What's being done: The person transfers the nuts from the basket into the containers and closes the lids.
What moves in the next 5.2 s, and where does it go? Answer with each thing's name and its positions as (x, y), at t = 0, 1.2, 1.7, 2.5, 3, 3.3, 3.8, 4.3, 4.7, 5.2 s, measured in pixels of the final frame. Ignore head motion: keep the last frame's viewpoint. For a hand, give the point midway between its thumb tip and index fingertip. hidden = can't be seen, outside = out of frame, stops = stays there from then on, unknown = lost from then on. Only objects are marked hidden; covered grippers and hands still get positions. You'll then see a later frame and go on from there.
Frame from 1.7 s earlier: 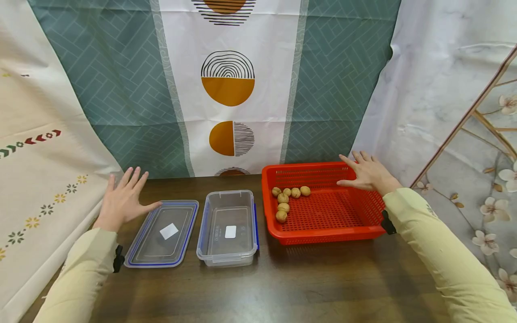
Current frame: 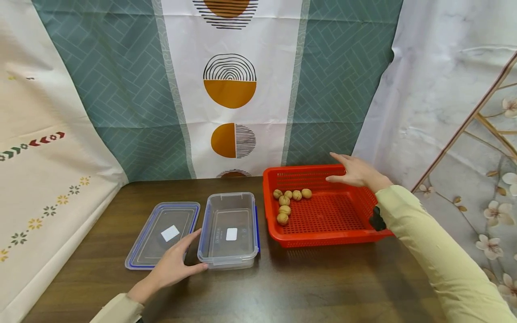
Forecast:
walnut: (307, 193) (307, 193) (307, 192) (307, 195) (308, 195) (307, 195) (304, 187) (294, 182) (281, 186) (256, 205)
right hand: (326, 166) (304, 183) (304, 189) (304, 197) (304, 197) (304, 195) (300, 189) (290, 183) (277, 188) (251, 207)

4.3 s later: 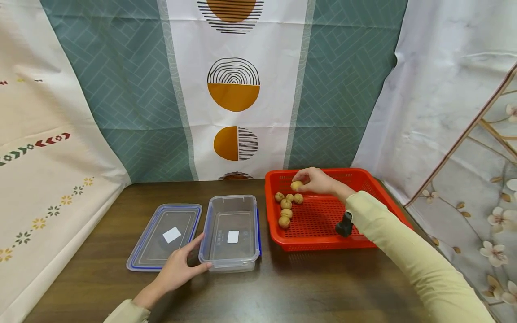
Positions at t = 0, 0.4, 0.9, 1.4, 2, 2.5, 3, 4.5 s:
walnut: (296, 186) (283, 190) (257, 209) (233, 236) (223, 247) (218, 252) (215, 253) (214, 255)
right hand: (292, 187) (279, 192) (252, 211) (228, 238) (217, 250) (213, 255) (211, 256) (239, 196)

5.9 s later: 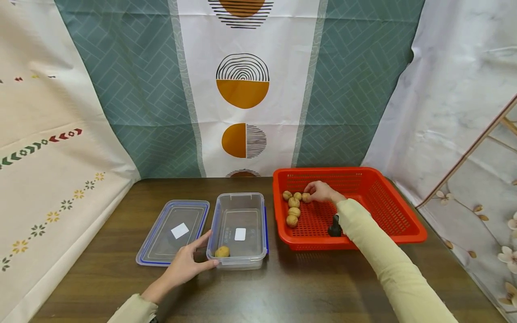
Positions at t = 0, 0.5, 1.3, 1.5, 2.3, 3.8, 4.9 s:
walnut: (306, 197) (306, 198) (305, 192) (302, 190) (266, 195) (225, 238) (223, 239)
right hand: (303, 196) (303, 198) (302, 193) (300, 190) (264, 197) (222, 239) (221, 240)

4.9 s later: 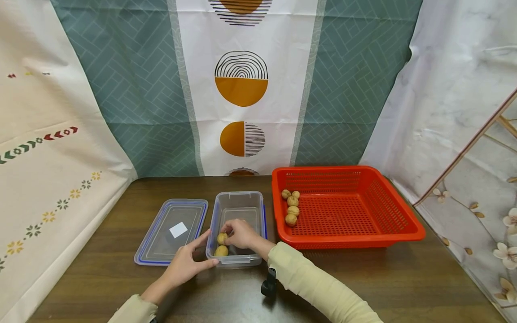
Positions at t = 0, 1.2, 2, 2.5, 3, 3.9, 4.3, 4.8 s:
right hand: (220, 239) (216, 233) (277, 202) (296, 200) (295, 202) (291, 212) (292, 214) (291, 217)

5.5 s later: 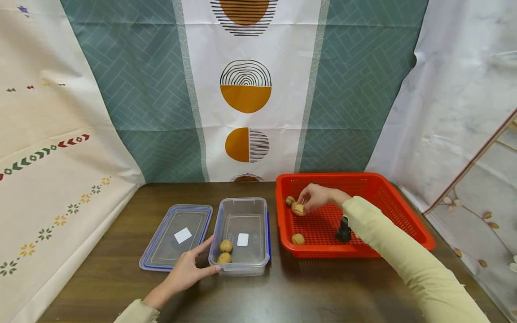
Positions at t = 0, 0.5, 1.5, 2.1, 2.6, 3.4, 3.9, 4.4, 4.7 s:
walnut: (300, 210) (297, 198) (252, 223) (236, 237) (233, 244) (236, 251) stops
right hand: (299, 209) (297, 198) (252, 223) (236, 237) (233, 244) (235, 253) (233, 249) (236, 238) (252, 217)

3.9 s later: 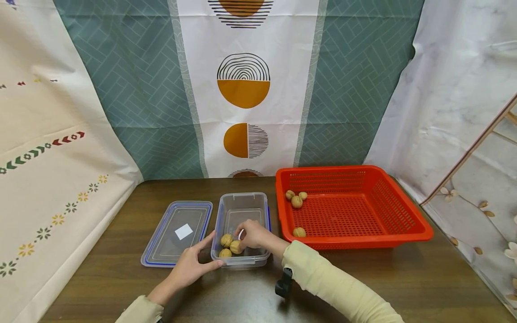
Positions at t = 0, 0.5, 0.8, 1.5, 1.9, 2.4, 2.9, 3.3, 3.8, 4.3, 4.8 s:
walnut: (296, 202) (296, 202) (296, 202) (296, 202) (296, 202) (296, 202) (294, 204) (292, 206) (292, 205) (293, 197) (286, 187)
right hand: (234, 245) (237, 234) (253, 213) (282, 171) (291, 180) (295, 198) (293, 202) (291, 204) (290, 204) (292, 195) (285, 184)

